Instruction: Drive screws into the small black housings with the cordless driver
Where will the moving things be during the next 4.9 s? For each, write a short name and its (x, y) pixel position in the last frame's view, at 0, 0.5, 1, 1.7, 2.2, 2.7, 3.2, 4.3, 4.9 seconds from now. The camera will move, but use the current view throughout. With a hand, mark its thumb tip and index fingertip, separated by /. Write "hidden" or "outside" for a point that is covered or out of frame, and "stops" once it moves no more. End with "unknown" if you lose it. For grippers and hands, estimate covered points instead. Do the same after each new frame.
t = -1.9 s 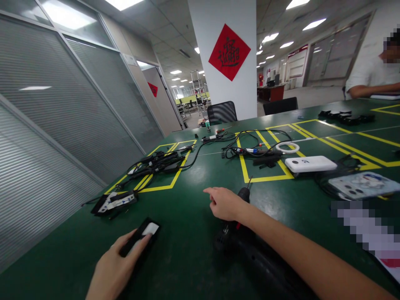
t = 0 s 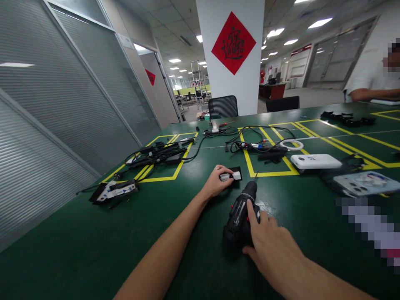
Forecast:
black and red cordless driver: (242, 221) (297, 185) (299, 205) (292, 205) (291, 205) (278, 201) (276, 198) (282, 194) (281, 195)
left hand: (233, 180)/(234, 173) (232, 179)/(234, 174) (232, 179)/(234, 174) (231, 177)/(234, 174) (232, 178)/(234, 174) (229, 178)/(231, 164) stops
right hand: (252, 249)/(248, 204) (277, 197)/(271, 183) (277, 215)/(272, 203) (275, 218)/(269, 217) (274, 217)/(270, 220) (265, 216)/(259, 210) (262, 213)/(264, 221) (272, 214)/(266, 209) (271, 214)/(264, 209)

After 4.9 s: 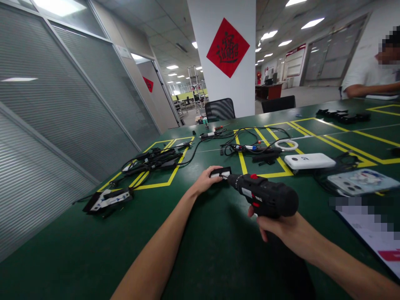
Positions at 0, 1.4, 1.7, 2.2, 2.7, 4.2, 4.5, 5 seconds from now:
right hand: (258, 219)/(251, 214) (255, 223)/(255, 223) (255, 224)/(254, 223) (253, 222)/(253, 223) (253, 223)/(251, 219) stops

